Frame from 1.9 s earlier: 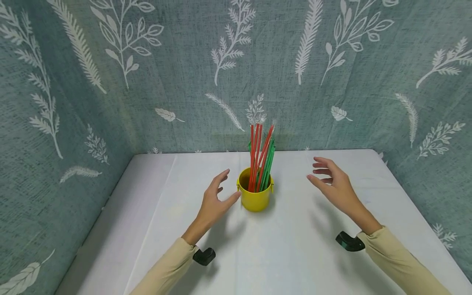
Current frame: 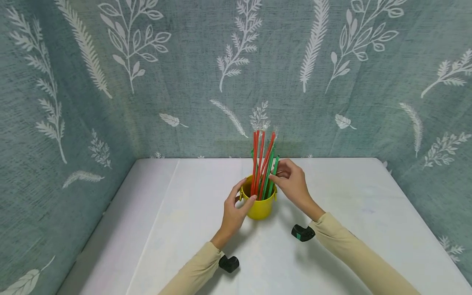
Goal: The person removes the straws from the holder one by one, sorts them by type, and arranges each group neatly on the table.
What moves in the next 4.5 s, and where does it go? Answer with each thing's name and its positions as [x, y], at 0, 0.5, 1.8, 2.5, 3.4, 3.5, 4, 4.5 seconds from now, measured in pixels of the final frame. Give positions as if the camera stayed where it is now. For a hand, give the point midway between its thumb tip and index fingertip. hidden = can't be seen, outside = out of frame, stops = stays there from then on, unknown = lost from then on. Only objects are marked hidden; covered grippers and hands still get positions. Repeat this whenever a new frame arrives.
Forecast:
green wrapped straw: [273, 178] [276, 174] [295, 152] [294, 167] [287, 185] [287, 187] [284, 191] [282, 194]
right hand: [265, 171] [270, 167] [295, 136] [291, 146] [281, 161] [280, 162] [277, 165] [274, 169]

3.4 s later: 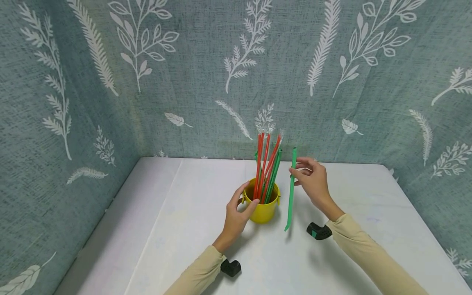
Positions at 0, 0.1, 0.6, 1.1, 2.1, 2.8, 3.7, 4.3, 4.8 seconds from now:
green wrapped straw: [292, 189] [291, 191] [289, 195] [286, 198] [285, 209] [285, 213] stops
right hand: [286, 164] [285, 165] [281, 169] [278, 172] [276, 185] [276, 189] [281, 183] [283, 173] [280, 168]

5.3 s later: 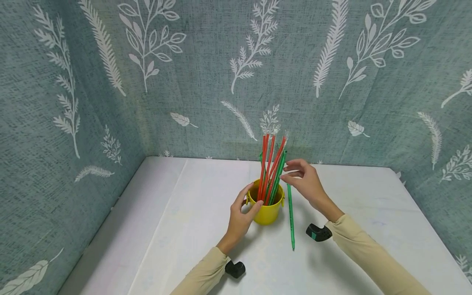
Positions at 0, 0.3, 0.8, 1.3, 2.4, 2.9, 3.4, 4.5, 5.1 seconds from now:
green wrapped straw: hidden [276, 178] [278, 177] [281, 176] [287, 170] [291, 165] [295, 162] [310, 159] [311, 167]
right hand: [277, 170] [273, 171] [271, 169] [275, 170] [282, 160] [288, 154] [294, 150] [309, 146] [308, 151]

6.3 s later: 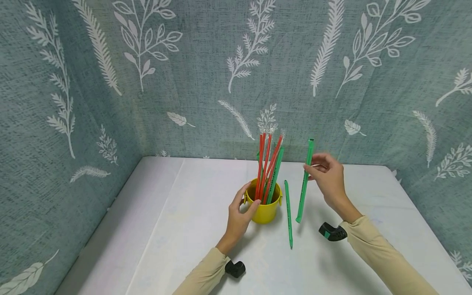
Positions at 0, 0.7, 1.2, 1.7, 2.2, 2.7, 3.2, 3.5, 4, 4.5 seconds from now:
green wrapped straw: [305, 180] [304, 187] [303, 193] [302, 198] [301, 203] [299, 207] [298, 210] stops
right hand: [301, 162] [300, 168] [297, 172] [295, 175] [292, 180] [290, 185] [289, 190] [289, 192] stops

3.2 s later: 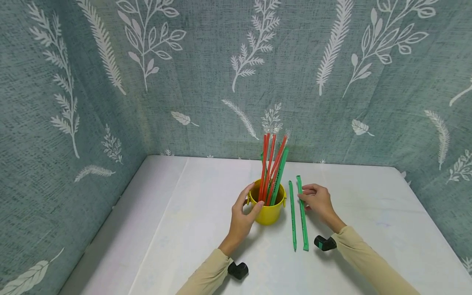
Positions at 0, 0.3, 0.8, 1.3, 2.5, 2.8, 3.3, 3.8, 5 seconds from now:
right hand: [293, 191] [294, 192] [292, 194] [293, 195] [298, 186] [298, 180] [299, 173] [295, 171] [281, 168]

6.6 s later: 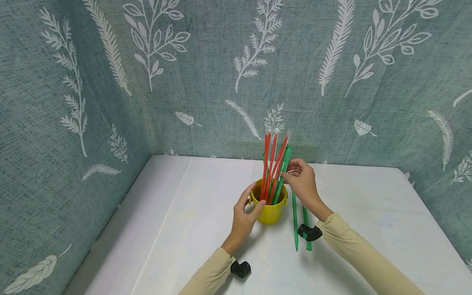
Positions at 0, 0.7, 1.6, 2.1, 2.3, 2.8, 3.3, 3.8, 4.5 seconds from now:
green wrapped straw: [282, 176] [288, 169] [303, 161] [311, 157] [315, 158] [319, 163] [320, 168] [323, 173] [324, 181]
right hand: [277, 168] [285, 158] [300, 147] [309, 142] [311, 143] [314, 145] [315, 149] [317, 153] [317, 161]

